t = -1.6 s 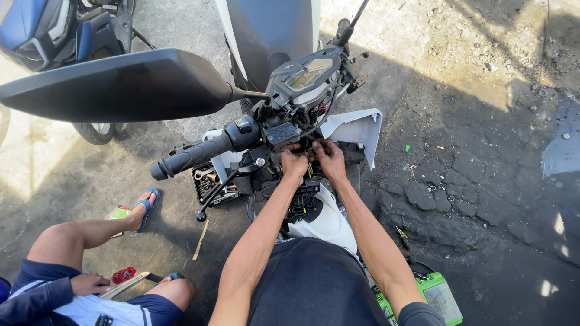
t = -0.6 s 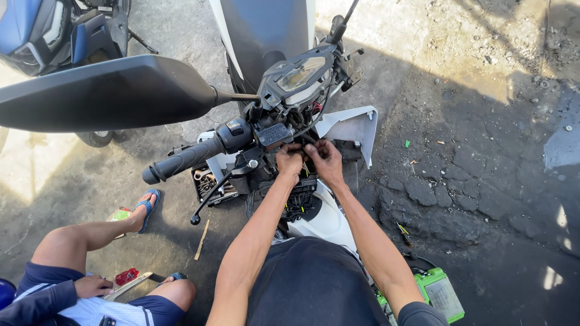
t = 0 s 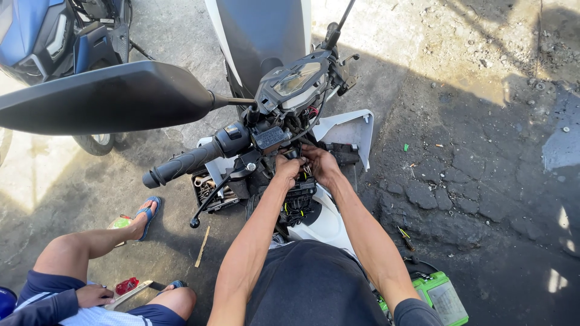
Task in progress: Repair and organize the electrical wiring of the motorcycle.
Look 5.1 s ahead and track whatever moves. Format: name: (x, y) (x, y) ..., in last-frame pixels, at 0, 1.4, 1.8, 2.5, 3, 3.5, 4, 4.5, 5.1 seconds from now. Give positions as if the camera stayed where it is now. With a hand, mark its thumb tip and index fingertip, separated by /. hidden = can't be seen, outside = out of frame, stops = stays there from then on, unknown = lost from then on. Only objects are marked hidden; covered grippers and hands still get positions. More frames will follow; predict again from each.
roll of black electrical tape: (294, 155) (307, 162) (304, 157) (296, 159) (301, 157) (308, 155) (306, 157) (297, 159) (301, 161)
left hand: (308, 158)/(301, 155) (303, 161)/(276, 146) (301, 159)/(297, 149) (297, 166)/(297, 146) (305, 167)/(285, 146) (304, 162)/(303, 154) (307, 158)/(308, 158) (299, 165)/(301, 149) (307, 161)/(306, 154)
right hand: (306, 152)/(301, 144) (300, 147)/(296, 148) (313, 152)/(307, 148) (300, 157)/(296, 154) (294, 150)/(295, 151) (306, 145)/(304, 146) (306, 153)/(311, 155) (302, 158)/(295, 154) (304, 164)/(305, 158)

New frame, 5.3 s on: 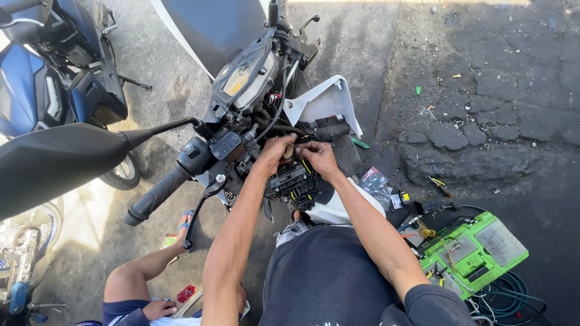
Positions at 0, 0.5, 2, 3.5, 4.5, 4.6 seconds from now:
roll of black electrical tape: (289, 150) (299, 138) (305, 141) (309, 143) stops
left hand: (296, 135)/(294, 141) (298, 138)/(294, 137) (291, 144)/(292, 134) (300, 143)/(293, 143) stops
right hand: (294, 148)/(295, 145) (300, 147)/(299, 146) (300, 151)/(300, 149) (300, 158)/(300, 153) stops

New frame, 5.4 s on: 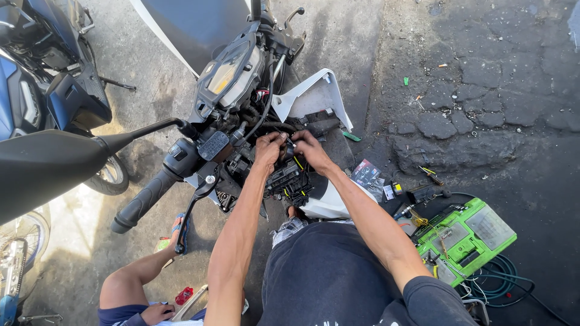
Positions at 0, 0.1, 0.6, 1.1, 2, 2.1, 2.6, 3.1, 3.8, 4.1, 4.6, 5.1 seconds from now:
roll of black electrical tape: (290, 149) (292, 141) (304, 138) (290, 146) (301, 138) (302, 134) (289, 151) (302, 139) (290, 151) (300, 143) (298, 141) (299, 150)
right hand: (294, 146)/(291, 136) (303, 144)/(297, 126) (300, 134)/(312, 127) (295, 139)/(289, 136) (296, 151)/(294, 151) (303, 148)/(305, 138) (298, 143)/(291, 137) (290, 148)/(299, 126) (301, 145)/(295, 132) (296, 159)/(298, 129) (297, 142)/(293, 149) (306, 155)/(303, 131)

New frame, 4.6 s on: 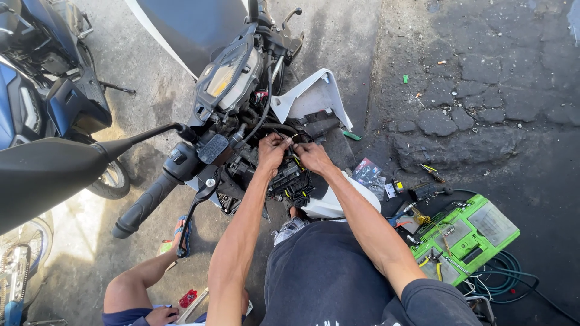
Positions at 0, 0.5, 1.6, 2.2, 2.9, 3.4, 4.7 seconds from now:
roll of black electrical tape: (297, 142) (298, 151) (303, 146) (315, 147) (304, 145) (304, 140) (302, 155)
right hand: (296, 143)/(292, 150) (305, 156)/(302, 132) (302, 144)/(296, 134) (306, 143)/(306, 137) (294, 160)/(301, 135) (297, 147)/(294, 145) (312, 144)/(308, 133)

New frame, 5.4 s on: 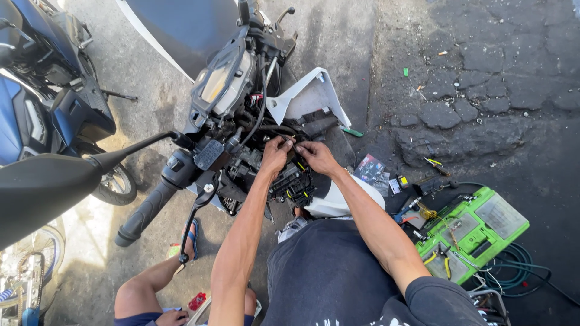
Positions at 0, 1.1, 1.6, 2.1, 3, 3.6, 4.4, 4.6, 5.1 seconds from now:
roll of black electrical tape: (300, 149) (307, 141) (300, 154) (312, 147) (318, 148) (315, 157) (358, 194) (361, 192) (339, 180)
left hand: (290, 141)/(295, 139) (291, 141)/(295, 139) (290, 141)/(294, 138) (291, 139)/(295, 139) (298, 145)/(297, 139) (308, 154)/(305, 145) (292, 150)/(293, 147) (301, 143)/(298, 145) (284, 152)/(278, 148)
right hand: (298, 146)/(294, 145) (301, 148)/(293, 141) (304, 156)/(296, 153) (304, 154)/(307, 136) (311, 146)/(309, 139) (312, 164)/(314, 158) (351, 198)/(355, 198) (353, 195)/(358, 197) (334, 178)/(340, 183)

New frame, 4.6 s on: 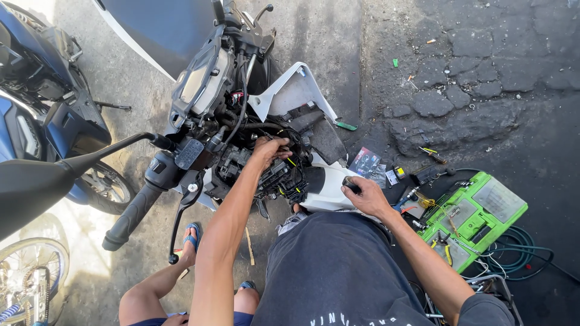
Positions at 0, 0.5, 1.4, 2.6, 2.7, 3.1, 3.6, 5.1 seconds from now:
roll of black electrical tape: (351, 185) (329, 174) (297, 161) (334, 160) (324, 161) (304, 160) hidden (329, 209)
left hand: (289, 140)/(287, 142) (274, 150)/(268, 147) (267, 144)/(266, 144) (246, 169)/(248, 153) (244, 186)/(245, 171) (272, 258)/(263, 245) (297, 206)/(296, 193) (286, 207)/(285, 206)
right hand: (343, 188)/(348, 190) (324, 173)/(330, 177) (287, 161)/(293, 158) (325, 165)/(326, 157) (319, 164)/(318, 157) (293, 162)/(293, 158) (302, 170)/(302, 167) (313, 200)/(314, 197)

